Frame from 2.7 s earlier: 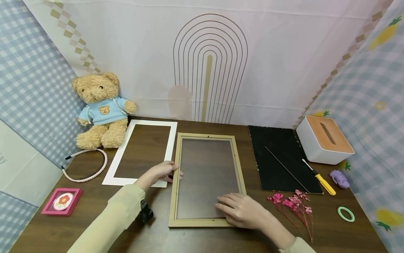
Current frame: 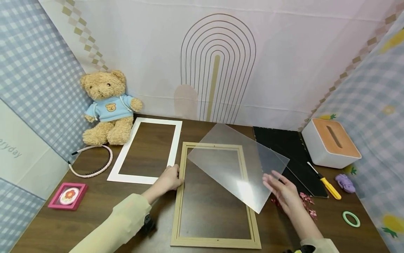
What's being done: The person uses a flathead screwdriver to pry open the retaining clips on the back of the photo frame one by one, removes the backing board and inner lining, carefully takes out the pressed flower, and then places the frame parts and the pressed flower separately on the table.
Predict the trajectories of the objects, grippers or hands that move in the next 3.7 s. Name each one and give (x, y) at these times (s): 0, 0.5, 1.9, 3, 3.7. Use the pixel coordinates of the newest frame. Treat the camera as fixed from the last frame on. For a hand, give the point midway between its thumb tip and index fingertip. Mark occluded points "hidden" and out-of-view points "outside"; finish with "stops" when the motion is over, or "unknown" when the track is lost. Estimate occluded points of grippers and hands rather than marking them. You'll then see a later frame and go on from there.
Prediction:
wooden photo frame: (215, 192) (213, 196) (213, 211) (214, 208) hidden
clear plastic sheet: (239, 165) (248, 159) (221, 142) (216, 143) (217, 143)
left hand: (182, 178) (183, 163) (184, 174) (185, 173) unknown
right hand: (272, 172) (283, 164) (255, 139) (249, 147) unknown

